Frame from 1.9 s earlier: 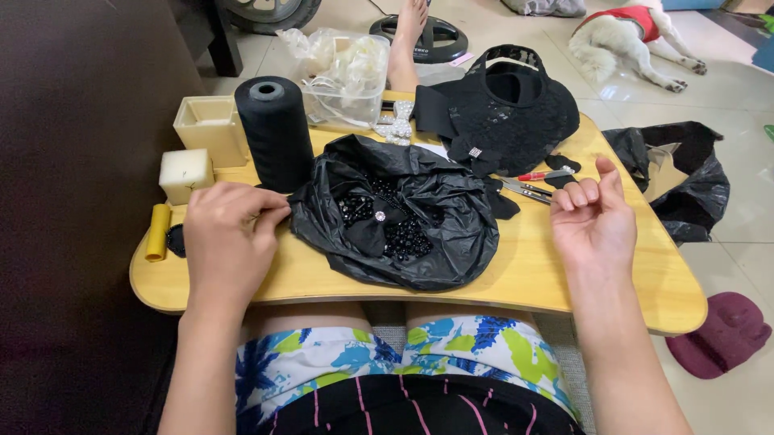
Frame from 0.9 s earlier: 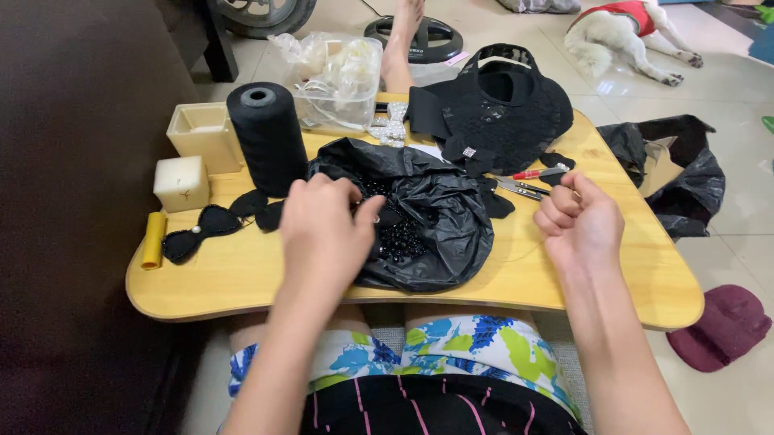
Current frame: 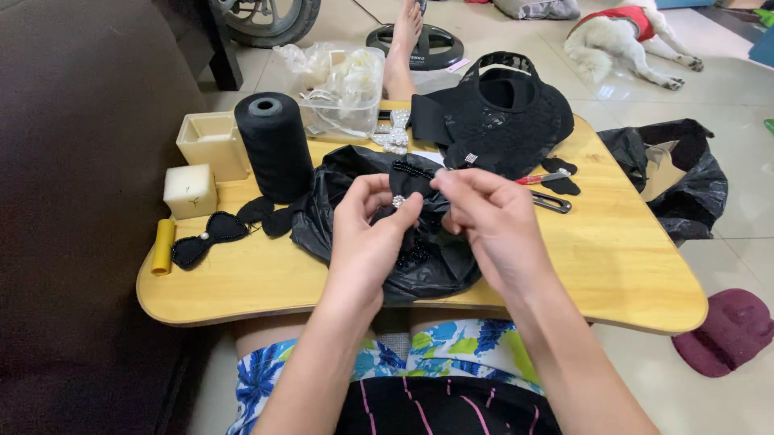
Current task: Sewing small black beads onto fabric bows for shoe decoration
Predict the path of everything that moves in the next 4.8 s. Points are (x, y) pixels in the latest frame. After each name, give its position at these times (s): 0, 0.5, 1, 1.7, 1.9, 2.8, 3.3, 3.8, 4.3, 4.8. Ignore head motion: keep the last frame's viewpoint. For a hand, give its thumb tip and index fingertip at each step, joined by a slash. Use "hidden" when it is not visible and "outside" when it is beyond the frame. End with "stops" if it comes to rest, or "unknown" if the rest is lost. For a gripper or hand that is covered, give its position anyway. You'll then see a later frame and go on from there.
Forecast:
black fabric bow with round rhinestone center: (402, 201) (415, 221) (422, 247) (425, 247) (424, 247) (423, 252) (423, 254) stops
thin sewing needle with thread: (426, 174) (449, 180) hidden hidden hidden hidden hidden hidden hidden hidden
left hand: (417, 198)/(405, 185) (436, 211)/(419, 204) (418, 214)/(416, 208) (415, 212)/(419, 208) (423, 207)/(424, 204) (425, 213)/(431, 213) (425, 214)/(432, 212) (427, 215)/(434, 213) (428, 213)/(434, 211) (432, 212)/(439, 209)
right hand: (440, 174)/(437, 179) (434, 192)/(433, 196) (434, 208)/(433, 213) (437, 208)/(431, 208) (438, 208)/(432, 208) (442, 203)/(439, 214) (441, 205)/(439, 216) (440, 206)/(438, 216) stops

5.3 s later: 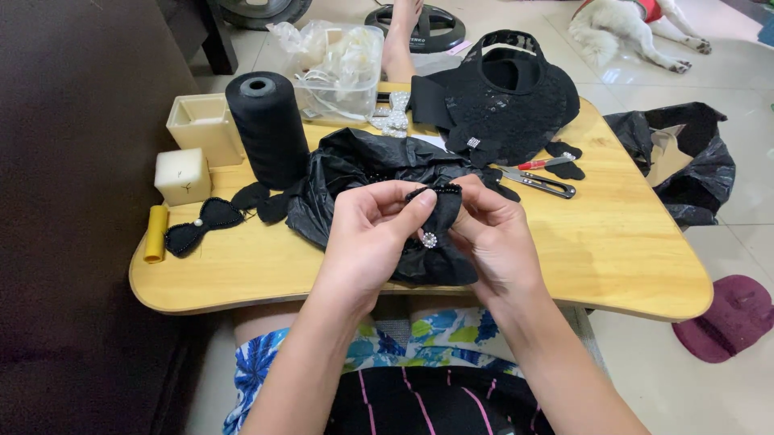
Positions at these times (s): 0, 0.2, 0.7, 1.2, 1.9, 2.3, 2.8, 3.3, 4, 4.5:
black fabric bow with round rhinestone center: (431, 239) (420, 234) (425, 233) (425, 235) (422, 237) (418, 238) (407, 238) (243, 214) (242, 234) (277, 233)
thin sewing needle with thread: hidden hidden hidden hidden hidden hidden hidden hidden (572, 152) (552, 150)
left hand: (435, 196)/(440, 192) (421, 194)/(424, 190) (418, 192)/(425, 190) (418, 194)/(423, 192) (421, 198)/(423, 190) (418, 199)/(421, 195) (407, 200)/(408, 198) (230, 185)/(223, 176) (229, 208)/(234, 197) (272, 202)/(276, 192)
right hand: (439, 197)/(435, 195) (439, 188)/(436, 180) (438, 193)/(428, 195) (440, 190)/(428, 198) (435, 195)/(431, 203) (433, 196)/(436, 187) (401, 188)/(404, 198) (629, 113)/(608, 124) (587, 141)/(586, 142) (550, 160)/(542, 161)

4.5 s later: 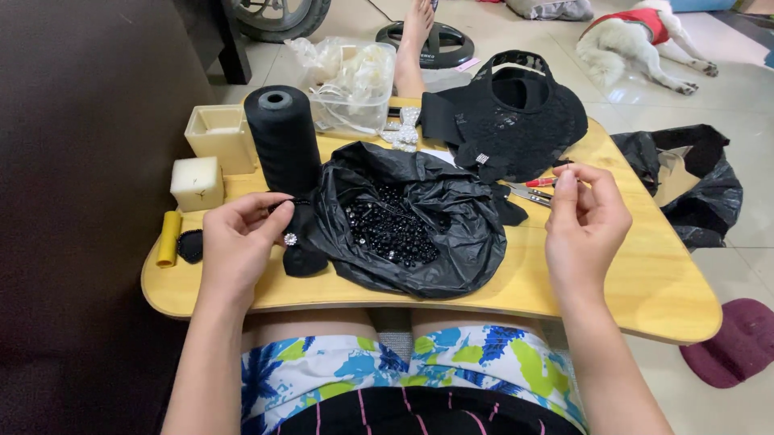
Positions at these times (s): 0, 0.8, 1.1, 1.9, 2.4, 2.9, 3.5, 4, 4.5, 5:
thin sewing needle with thread: (566, 166) hidden hidden hidden (534, 176) hidden hidden hidden hidden hidden
right hand: (564, 176)/(556, 176) (542, 182)/(533, 186) (540, 183)/(532, 186) (548, 182)/(534, 184) (541, 184)/(529, 188) (545, 184)/(532, 187) stops

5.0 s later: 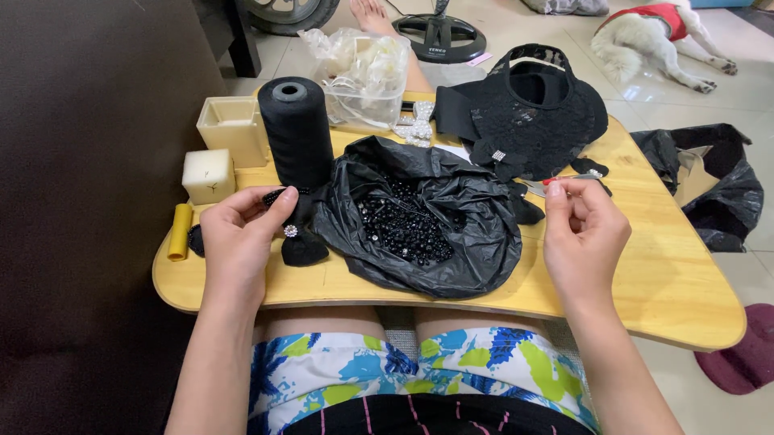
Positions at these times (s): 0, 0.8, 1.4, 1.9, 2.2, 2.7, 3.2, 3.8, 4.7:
black fabric bow with round rhinestone center: (290, 231) (283, 226) (278, 224) (277, 224) (274, 223) (270, 224) (274, 225) (271, 226) (282, 232)
left hand: (297, 192)/(288, 191) (281, 192)/(281, 185) (272, 190)/(273, 184) (274, 192)/(271, 182) (266, 191)/(262, 183) (261, 190)/(258, 185) (271, 196)/(264, 188) (266, 197)/(260, 188) (264, 194)/(252, 188)
right hand: (562, 187)/(549, 187) (605, 182)/(597, 182) (611, 181)/(599, 185) (621, 181)/(610, 182) (629, 180)/(620, 188) (627, 179)/(616, 187) (633, 176)/(615, 187) (604, 176)/(603, 172) (585, 180)/(582, 179)

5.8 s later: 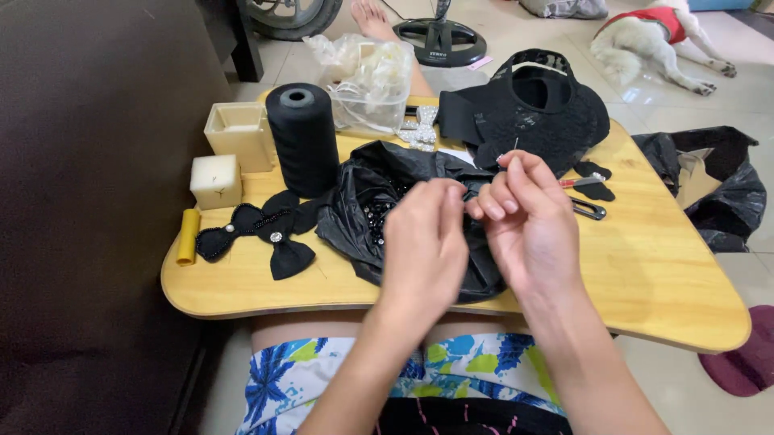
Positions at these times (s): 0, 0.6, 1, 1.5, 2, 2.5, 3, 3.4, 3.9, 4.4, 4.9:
thin sewing needle with thread: (515, 145) (480, 178) (461, 195) (421, 210) (423, 209) (426, 207) (428, 206) (430, 225) (437, 218) stops
left hand: (449, 194)/(467, 197) (415, 225)/(408, 227) (375, 243)/(389, 236) (370, 256)/(375, 240) (373, 255)/(376, 236) (376, 253)/(377, 235) (373, 250)/(379, 242) (382, 246)/(385, 243) (428, 242)/(402, 243) (413, 230)/(397, 227) (418, 231)/(400, 232)
right hand: (517, 160)/(506, 158) (516, 172)/(505, 172) (463, 203)/(455, 210) (407, 211)/(404, 223) (429, 161)/(422, 169) (385, 179)/(379, 191) (441, 207)/(436, 207) (450, 236)/(440, 231) (455, 233)/(450, 225) stops

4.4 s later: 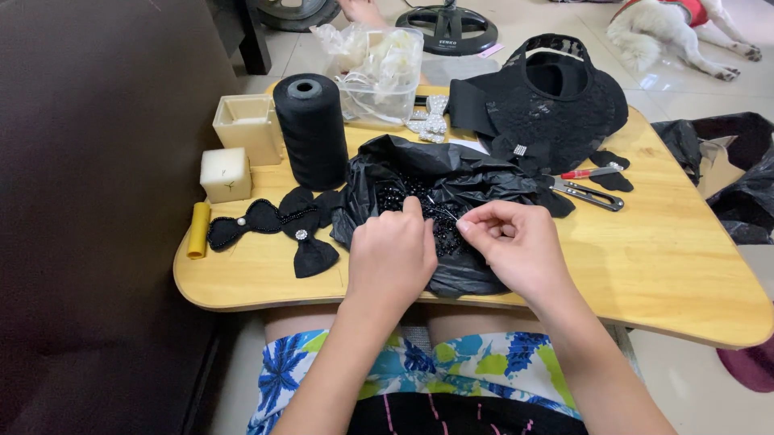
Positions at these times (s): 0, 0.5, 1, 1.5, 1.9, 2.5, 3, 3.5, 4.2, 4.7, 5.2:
thin sewing needle with thread: (451, 215) (451, 214) (451, 215) (451, 213) (451, 214) (458, 229) (462, 245) (461, 246) (460, 243) (443, 244) (472, 202)
left hand: (426, 227)/(410, 224) (431, 229)/(412, 229) (432, 229)/(409, 232) (410, 204)/(392, 211) (385, 212)/(387, 203) (394, 220)/(411, 227) (395, 223)/(408, 226) (395, 223)/(407, 229) (395, 225)/(408, 229) (400, 221)/(407, 218) (467, 226)/(441, 206)
right hand: (466, 229)/(463, 221) (466, 231)/(463, 222) (466, 230)/(464, 222) (464, 227)/(463, 219) (464, 228)/(461, 220) (478, 236)/(468, 231) (478, 254)/(470, 249) (479, 254)/(470, 248) (477, 252)/(468, 246) (462, 248)/(446, 246) (485, 215)/(480, 209)

